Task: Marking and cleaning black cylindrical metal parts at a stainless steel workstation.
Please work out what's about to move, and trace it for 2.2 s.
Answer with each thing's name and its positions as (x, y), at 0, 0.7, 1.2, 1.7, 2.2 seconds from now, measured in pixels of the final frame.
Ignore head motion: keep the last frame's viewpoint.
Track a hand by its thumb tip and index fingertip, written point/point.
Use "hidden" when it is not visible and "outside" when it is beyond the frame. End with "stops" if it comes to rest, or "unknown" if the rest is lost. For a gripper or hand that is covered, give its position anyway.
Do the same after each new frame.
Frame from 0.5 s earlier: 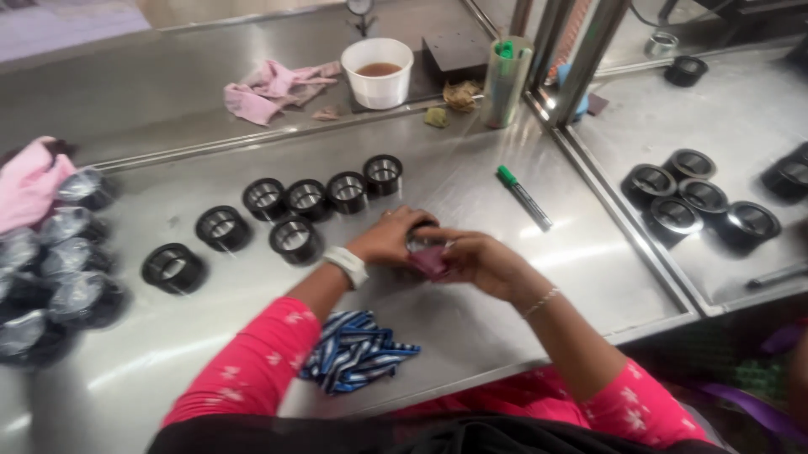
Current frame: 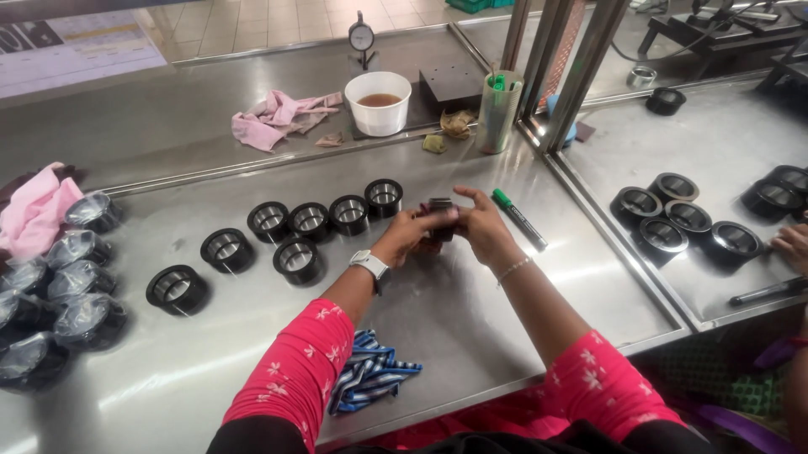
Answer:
black metal ring: (438, 214) (399, 219) (361, 241) (363, 232) (284, 244)
maroon scouring pad: (443, 223) hidden hidden (490, 149) (490, 149)
black metal ring: (384, 197) (384, 197) (384, 197) (391, 179) (329, 187)
black metal ring: (348, 213) (348, 213) (348, 213) (348, 213) (290, 208)
black metal ring: (309, 222) (309, 222) (309, 222) (309, 222) (249, 205)
black metal ring: (269, 221) (269, 221) (269, 221) (269, 221) (209, 194)
black metal ring: (297, 260) (297, 260) (297, 260) (297, 260) (228, 268)
left hand: (447, 217)/(441, 218) (394, 188)/(408, 215) (373, 258)/(361, 222) (426, 288)/(406, 246) (349, 265)/(332, 230)
right hand: (456, 213)/(455, 193) (418, 218)/(414, 176) (479, 160)/(468, 136) (380, 197)/(402, 146) (314, 216)/(337, 158)

